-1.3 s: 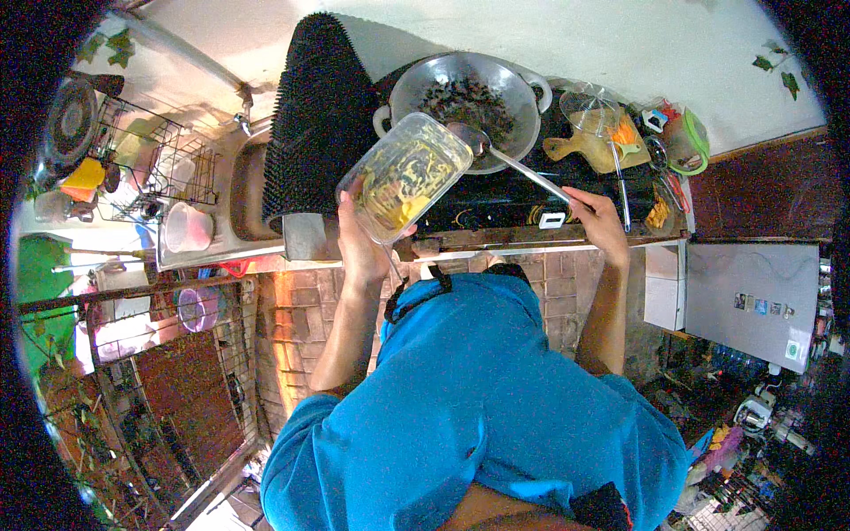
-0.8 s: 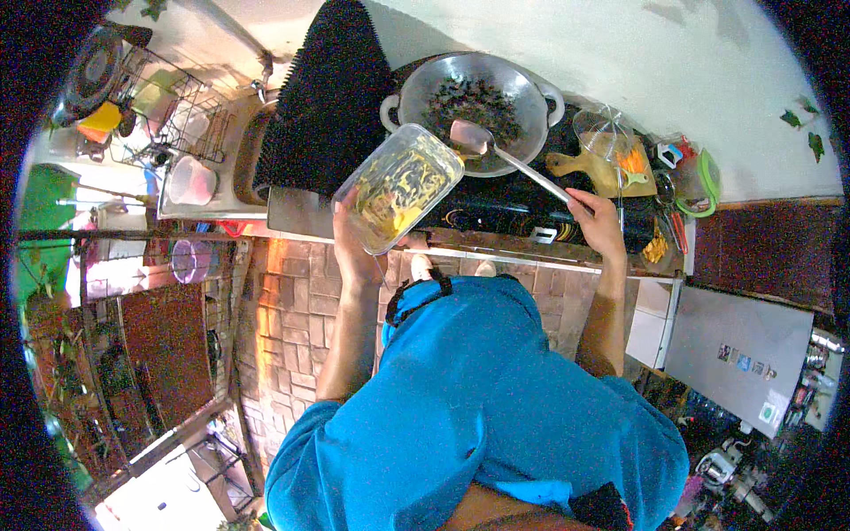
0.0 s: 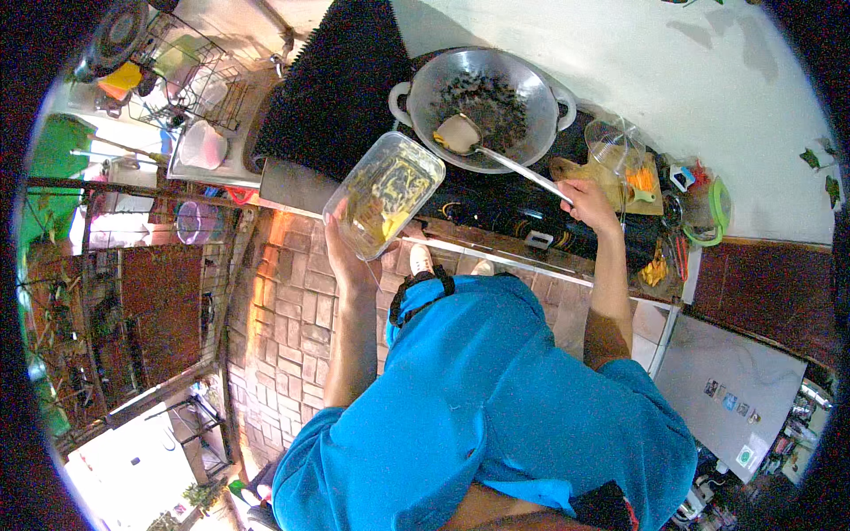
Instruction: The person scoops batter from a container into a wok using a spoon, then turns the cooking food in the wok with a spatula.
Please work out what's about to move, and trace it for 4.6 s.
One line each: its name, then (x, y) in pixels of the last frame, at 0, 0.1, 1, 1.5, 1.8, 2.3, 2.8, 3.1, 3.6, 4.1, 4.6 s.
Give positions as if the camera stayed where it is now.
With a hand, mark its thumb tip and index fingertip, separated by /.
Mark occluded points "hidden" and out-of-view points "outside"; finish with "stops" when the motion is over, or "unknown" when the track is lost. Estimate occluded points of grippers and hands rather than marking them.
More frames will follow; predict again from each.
clear plastic container with yellow batter: (385, 194) (383, 194) (384, 185) (383, 190) (383, 192) (383, 193) (386, 190) (388, 191) (404, 198) (429, 226) (424, 225)
long-handled metal spatula: (505, 161) (503, 160) (514, 158) (513, 160) (514, 162) (514, 162) (517, 162) (514, 160) (521, 165) (534, 169) (538, 176)
left hand: (326, 217)/(354, 193) (324, 218)/(352, 194) (327, 203)/(354, 184) (324, 209)/(352, 187) (325, 210)/(354, 189) (324, 210)/(352, 187) (328, 210)/(353, 186) (325, 211)/(356, 187) (342, 221)/(366, 195) (371, 257)/(390, 225) (368, 251)/(386, 223)
right hand: (558, 185)/(553, 192) (558, 184)/(552, 191) (570, 196)/(565, 188) (571, 200)/(567, 189) (573, 201)/(569, 190) (571, 202)/(571, 194) (574, 202)/(575, 194) (569, 200)/(570, 193) (572, 199)/(570, 196) (583, 202)/(579, 202) (590, 216)/(588, 204)

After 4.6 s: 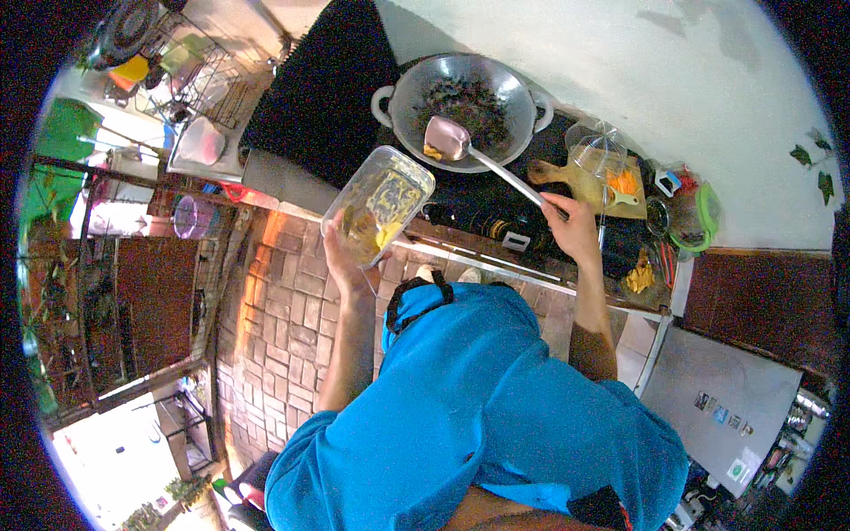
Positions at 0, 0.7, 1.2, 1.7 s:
clear plastic container with yellow batter: (379, 207) (347, 194) (462, 175) (650, 244)
long-handled metal spatula: (494, 166) (462, 158) (589, 225) (674, 337)
left hand: (324, 227)/(346, 205) (301, 202)/(324, 189) (427, 171)/(440, 158) (634, 224)/(635, 219)
right hand: (546, 204)/(545, 194) (512, 193)/(508, 199) (619, 291)/(609, 300) (677, 382)/(670, 382)

